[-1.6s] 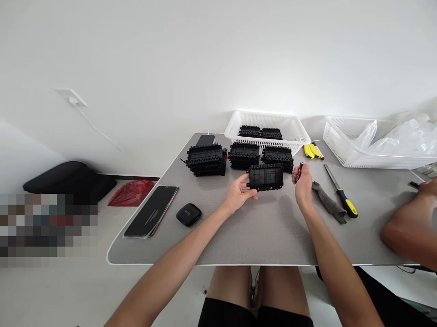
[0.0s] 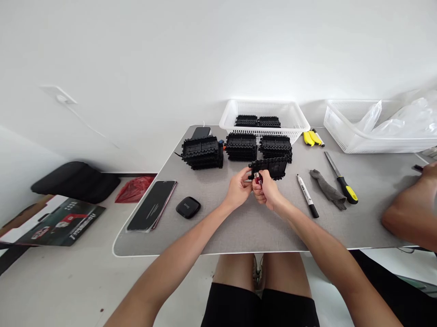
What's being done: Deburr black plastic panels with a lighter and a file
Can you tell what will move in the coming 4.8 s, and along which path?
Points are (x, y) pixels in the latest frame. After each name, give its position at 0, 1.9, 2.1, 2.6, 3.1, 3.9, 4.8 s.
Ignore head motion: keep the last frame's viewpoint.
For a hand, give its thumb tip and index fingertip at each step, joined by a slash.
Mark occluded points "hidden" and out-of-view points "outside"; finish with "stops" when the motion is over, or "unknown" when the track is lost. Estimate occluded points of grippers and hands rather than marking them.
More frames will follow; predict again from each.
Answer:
black plastic panel: (269, 169) (255, 157) (256, 160) (272, 167) (266, 165) (268, 167) (270, 169)
red lighter: (259, 179) hidden (283, 164) (294, 159) (301, 158) (274, 169) (273, 170)
left hand: (258, 185)/(258, 168) (255, 176)/(246, 162) (259, 181)/(249, 162) (264, 187)/(264, 171) (261, 183)/(258, 170) (263, 184)/(260, 172) (262, 186)/(261, 173)

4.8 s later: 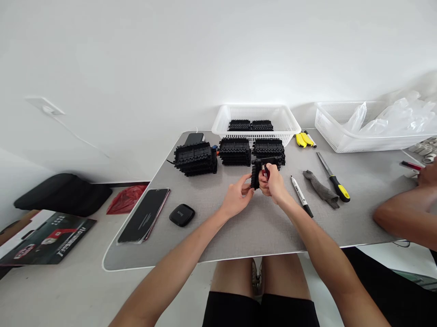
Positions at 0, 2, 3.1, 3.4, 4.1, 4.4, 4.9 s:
black plastic panel: (264, 172) (250, 165) (262, 169) (261, 170) (256, 168) (255, 168) (259, 169)
red lighter: (266, 173) (273, 169) (289, 161) (289, 161) (291, 160) (262, 176) (259, 185)
left hand: (256, 189)/(255, 177) (239, 176)/(232, 173) (254, 185)/(252, 174) (255, 186)/(253, 174) (252, 183)/(248, 172) stops
right hand: (264, 164)/(267, 179) (259, 169)/(268, 170) (276, 160)/(284, 162) (276, 160)/(284, 163) (296, 150)/(287, 166) (262, 162)/(263, 184) (254, 170)/(256, 187)

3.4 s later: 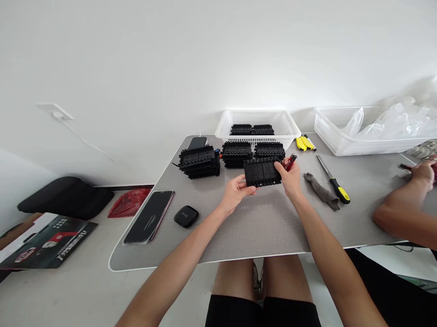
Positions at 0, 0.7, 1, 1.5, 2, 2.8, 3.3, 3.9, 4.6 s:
red lighter: (290, 163) (291, 163) (264, 178) (261, 186) (260, 187) (260, 186) (261, 186) (269, 181) (280, 176)
right hand: (277, 163)/(285, 165) (296, 153)/(288, 168) (264, 164)/(265, 186) (256, 172)/(258, 189) (255, 176)/(260, 190) (256, 179)/(258, 189) (256, 178)/(259, 188) (266, 173)/(268, 183) (278, 167)/(279, 177)

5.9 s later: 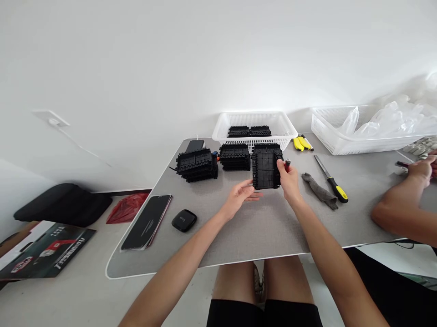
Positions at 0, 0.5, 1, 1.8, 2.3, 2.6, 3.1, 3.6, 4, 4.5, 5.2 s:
black plastic panel: (266, 169) (263, 172) (260, 171) (265, 175) (267, 176) (266, 176) (265, 176) (255, 168) (258, 173) (260, 177) (252, 171)
red lighter: (287, 166) (283, 166) (282, 165) (270, 180) (271, 179) (271, 178) (276, 176) (292, 164) (279, 169) (278, 169) hidden
left hand: (256, 188)/(259, 182) (257, 189)/(256, 179) (257, 189)/(253, 179) (260, 192)/(258, 182) (261, 194)/(259, 183) (261, 194)/(259, 183) (260, 193)/(257, 182) (252, 185)/(249, 177) (250, 187)/(251, 179) (246, 180)/(247, 176) (247, 183)/(239, 176)
right hand: (279, 160)/(275, 169) (274, 162)/(273, 164) (285, 157)/(275, 165) (266, 170)/(269, 185) (268, 171)/(270, 184) (269, 171)/(271, 183) (275, 167)/(274, 180) (280, 160)/(283, 166) (268, 165)/(268, 169) (268, 166)/(271, 171) unknown

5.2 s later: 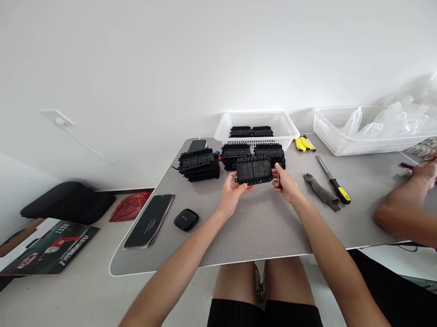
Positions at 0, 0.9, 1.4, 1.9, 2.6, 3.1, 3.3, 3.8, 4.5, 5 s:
black plastic panel: (254, 171) (260, 179) (264, 176) (259, 169) (264, 172) (265, 172) (264, 172) (257, 168) stops
red lighter: hidden (284, 166) (288, 165) (270, 182) (260, 187) (260, 187) (260, 186) (273, 178) stops
left hand: (249, 183)/(241, 176) (241, 176)/(245, 173) (253, 186)/(249, 173) (251, 184)/(244, 170) (254, 187)/(249, 172) (254, 187)/(249, 172) (253, 186)/(248, 172) (249, 182)/(241, 169) stops

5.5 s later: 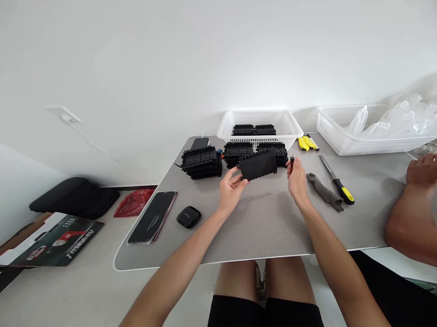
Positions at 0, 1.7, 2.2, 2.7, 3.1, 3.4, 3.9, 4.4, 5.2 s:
black plastic panel: (257, 165) (257, 165) (257, 165) (257, 166) (269, 194) (273, 182) (264, 183) (263, 184) (259, 181)
red lighter: (292, 164) (321, 177) stops
file with yellow and black handle: (337, 180) (337, 180) (337, 180) (337, 180) (337, 180) (337, 180) (334, 176) (313, 173) (272, 168)
left hand: (249, 179)/(243, 167) (249, 179)/(242, 166) (249, 178)/(242, 166) (248, 179)/(241, 168) (255, 192)/(251, 195) (248, 179)/(250, 170) (265, 194)/(257, 182) (265, 193)/(257, 182) (260, 187)/(255, 180)

